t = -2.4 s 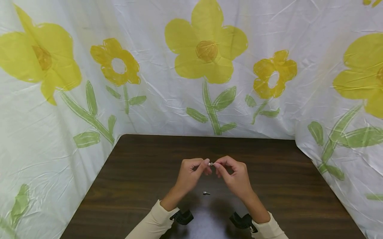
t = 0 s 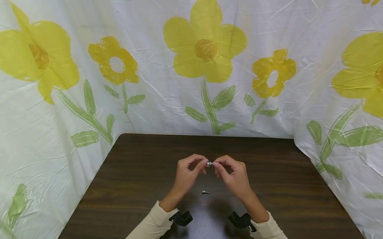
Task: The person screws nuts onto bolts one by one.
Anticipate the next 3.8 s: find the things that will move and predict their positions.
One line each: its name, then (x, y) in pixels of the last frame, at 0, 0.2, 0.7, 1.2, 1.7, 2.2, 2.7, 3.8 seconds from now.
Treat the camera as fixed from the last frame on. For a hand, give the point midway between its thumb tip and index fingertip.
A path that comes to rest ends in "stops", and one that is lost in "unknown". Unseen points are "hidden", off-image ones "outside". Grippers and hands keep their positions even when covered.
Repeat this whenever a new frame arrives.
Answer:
left hand: (205, 163) (209, 164) (204, 166) (207, 162) (209, 165) (207, 164) (207, 165) (203, 170)
right hand: (212, 166) (213, 166) (212, 165) (212, 165) (213, 165) (212, 166) (210, 165) (206, 172)

